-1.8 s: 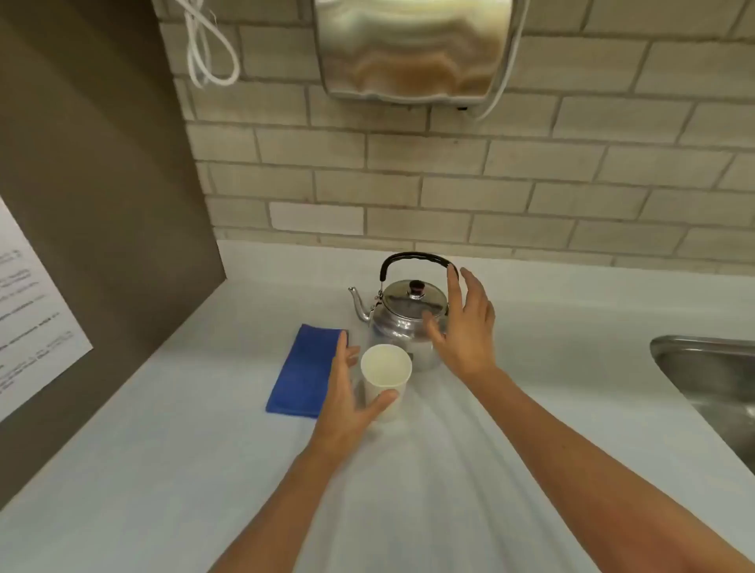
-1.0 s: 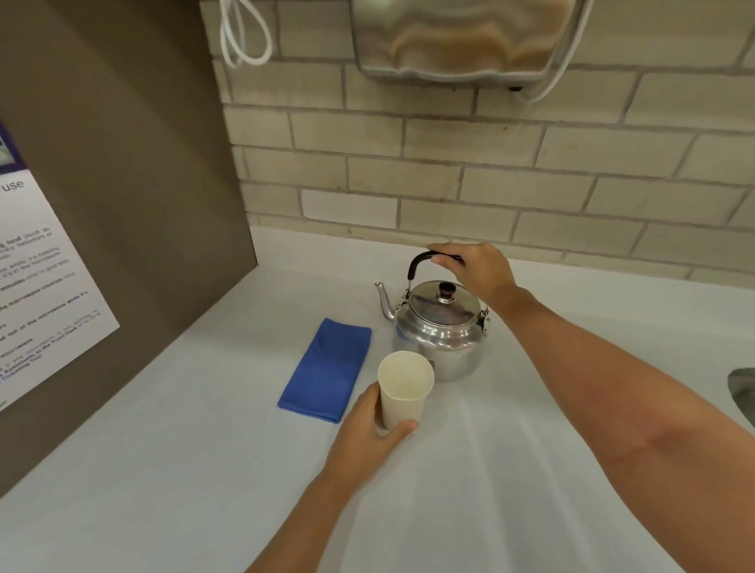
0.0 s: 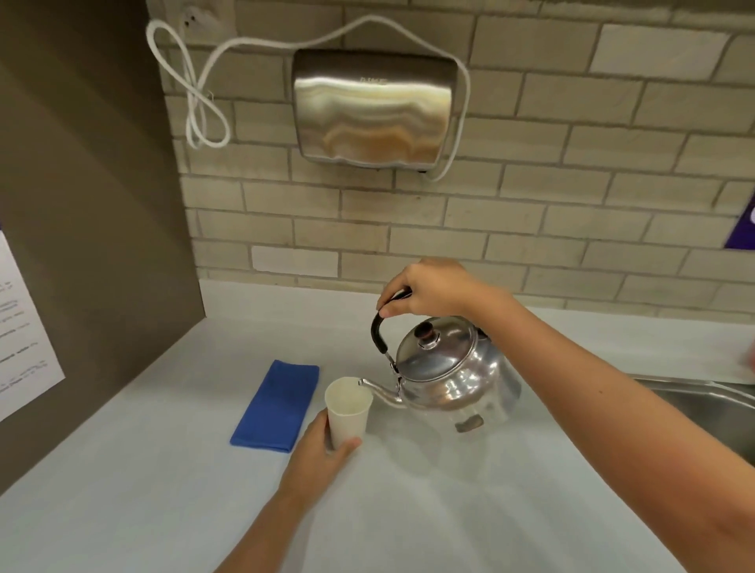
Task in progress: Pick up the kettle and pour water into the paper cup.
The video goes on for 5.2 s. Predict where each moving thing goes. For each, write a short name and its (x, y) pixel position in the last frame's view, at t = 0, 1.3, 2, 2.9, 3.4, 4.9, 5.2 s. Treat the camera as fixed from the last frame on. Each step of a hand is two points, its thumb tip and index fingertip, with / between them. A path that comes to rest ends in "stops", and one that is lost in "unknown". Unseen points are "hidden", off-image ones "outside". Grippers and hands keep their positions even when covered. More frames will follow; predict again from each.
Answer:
silver kettle with black handle: (457, 376) (458, 376) (459, 375) (456, 370) (456, 369) (442, 362) (402, 361)
right hand: (378, 311)/(377, 305) (365, 319)/(367, 312) (365, 321)/(367, 314) (363, 318)/(363, 310) (361, 316)/(362, 309) (405, 285)/(403, 282) (383, 294)/(383, 291)

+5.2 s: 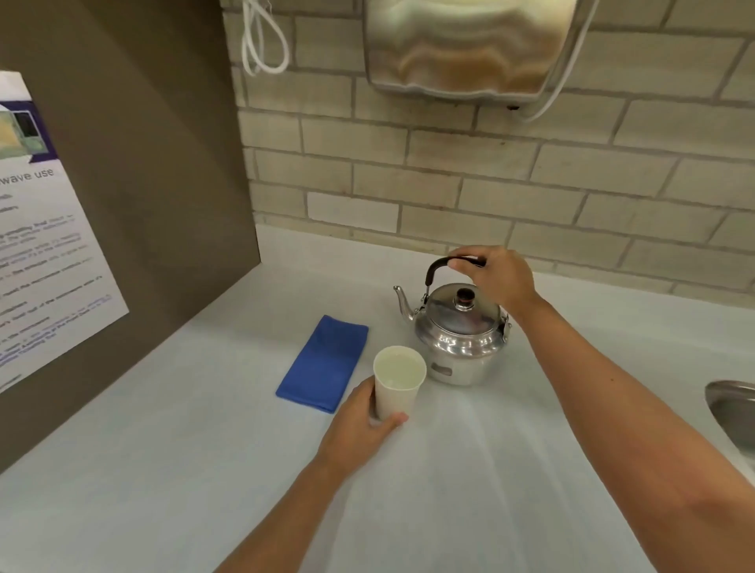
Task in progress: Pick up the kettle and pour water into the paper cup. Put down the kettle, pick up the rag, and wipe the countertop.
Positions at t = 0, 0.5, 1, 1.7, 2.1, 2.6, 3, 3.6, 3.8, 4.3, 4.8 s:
silver kettle with black handle: (460, 334) (442, 332) stops
folded blue rag: (323, 364) (323, 364) (331, 366) (342, 477) (303, 505) (384, 561) (545, 556) (575, 421) (558, 470) (575, 521) (525, 532)
left hand: (409, 412)/(393, 376) (403, 420)/(387, 378) (347, 341)/(350, 322) (357, 445)/(344, 402) (319, 474)/(288, 437) (398, 526)/(366, 476) (568, 522)/(522, 469) (588, 402)/(560, 371) (578, 445)/(554, 405) (594, 490)/(570, 443) (549, 500)/(525, 451)
right hand: (448, 258)/(448, 254) (438, 260)/(440, 250) (464, 411)/(469, 385) (466, 445)/(471, 422) (493, 468)/(500, 433) (613, 486)/(608, 451) (647, 484)/(642, 447) (686, 468)/(683, 433) (669, 468)/(664, 437) (635, 469)/(628, 438) (591, 471)/(573, 451)

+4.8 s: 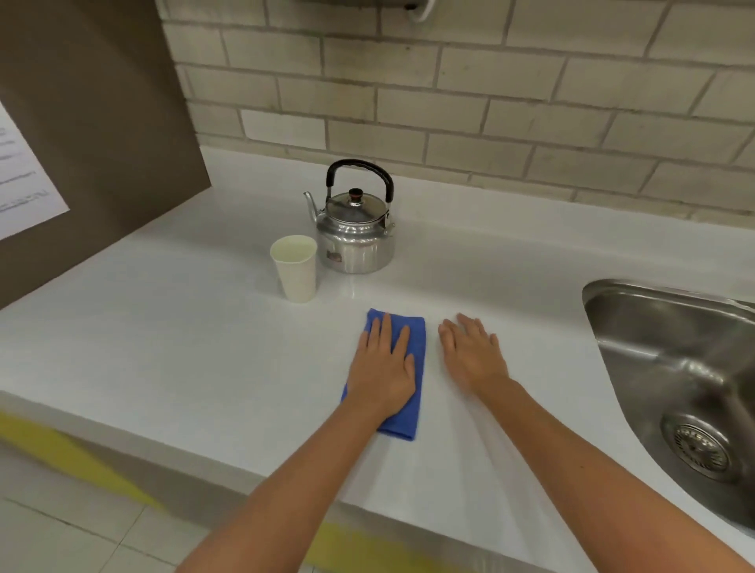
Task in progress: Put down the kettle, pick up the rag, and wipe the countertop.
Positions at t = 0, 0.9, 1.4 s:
folded blue rag: (388, 373) (175, 296) (251, 270)
left hand: (407, 348)/(398, 317) (184, 276)/(180, 255) (267, 256)/(271, 238)
right hand: (446, 329)/(445, 321) (385, 295)/(396, 299) (385, 296)/(404, 288)

